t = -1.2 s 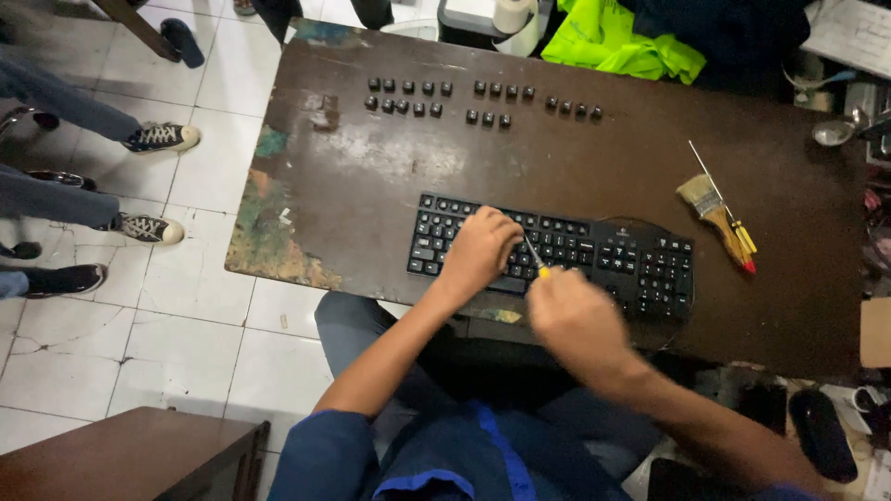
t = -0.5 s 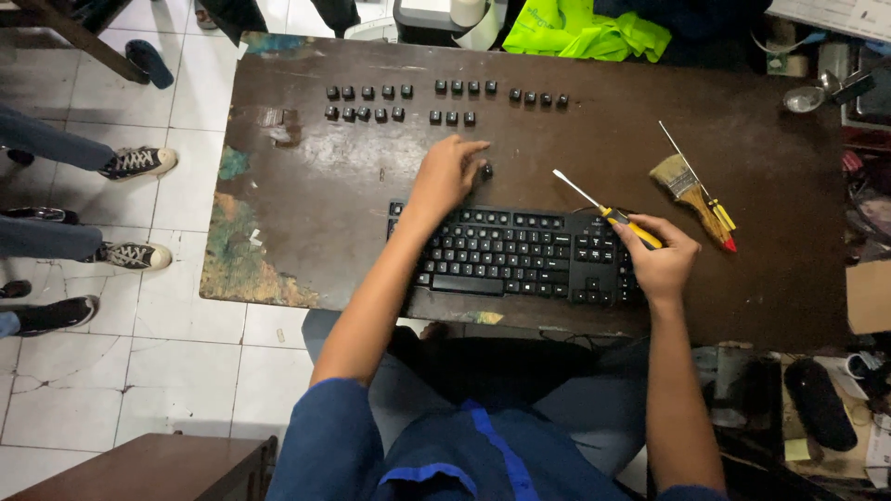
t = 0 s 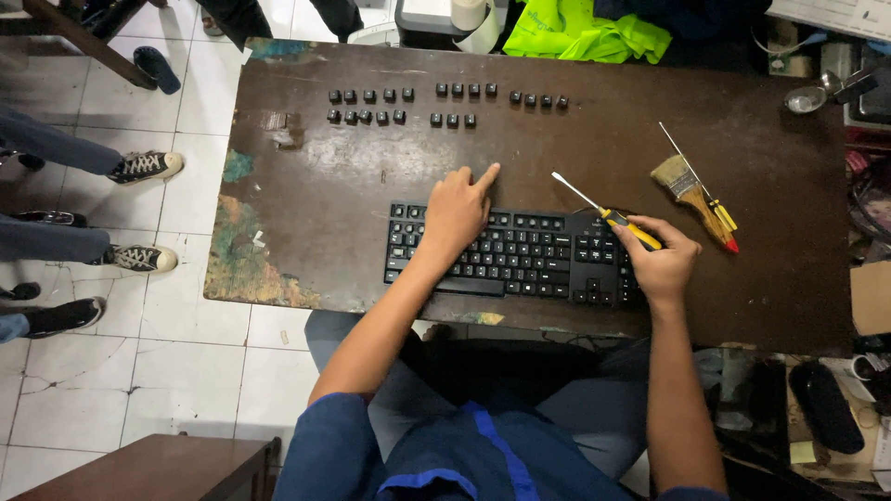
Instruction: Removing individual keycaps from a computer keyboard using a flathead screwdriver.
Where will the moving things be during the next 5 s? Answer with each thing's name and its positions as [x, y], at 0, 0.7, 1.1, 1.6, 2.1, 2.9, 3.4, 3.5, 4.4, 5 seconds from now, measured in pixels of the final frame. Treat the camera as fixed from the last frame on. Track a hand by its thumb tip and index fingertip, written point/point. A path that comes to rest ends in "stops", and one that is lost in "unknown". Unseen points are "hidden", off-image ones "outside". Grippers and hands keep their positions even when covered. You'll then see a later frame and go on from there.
yellow and black flathead screwdriver: [610, 214] [610, 216] [608, 213] [608, 215] [609, 215] [594, 248] [558, 255] [546, 253] [626, 219] [625, 219]
black keycap: [493, 167] [490, 168] [486, 147] [493, 125] stops
left hand: [485, 199]/[494, 170] [482, 200]/[494, 173] [463, 166]/[490, 141] [469, 153]/[497, 123] [470, 154]/[496, 121] [511, 242]/[515, 216] [506, 242]/[505, 233] [507, 242]/[505, 232] [496, 174]/[495, 160] [497, 206]/[501, 177]
right hand: [616, 227]/[630, 215] [617, 225]/[629, 215] [617, 226]/[629, 216] [618, 228]/[629, 218] [617, 229]/[630, 216] [608, 259]/[612, 245] [565, 269]/[566, 258] [548, 274]/[552, 270] [631, 230]/[647, 220] [632, 231]/[648, 221]

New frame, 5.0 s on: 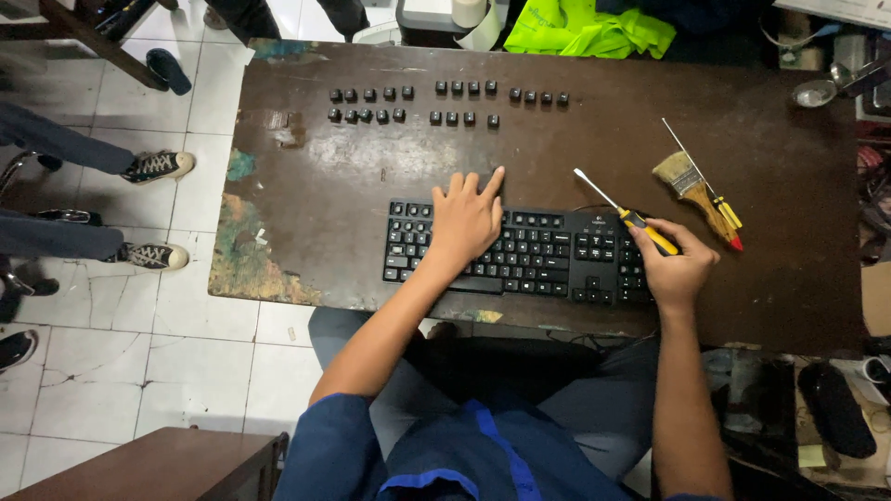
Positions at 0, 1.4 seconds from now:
black keycap: [497, 168] [505, 122]
left hand: [497, 204]/[501, 175] [513, 185]/[522, 147]

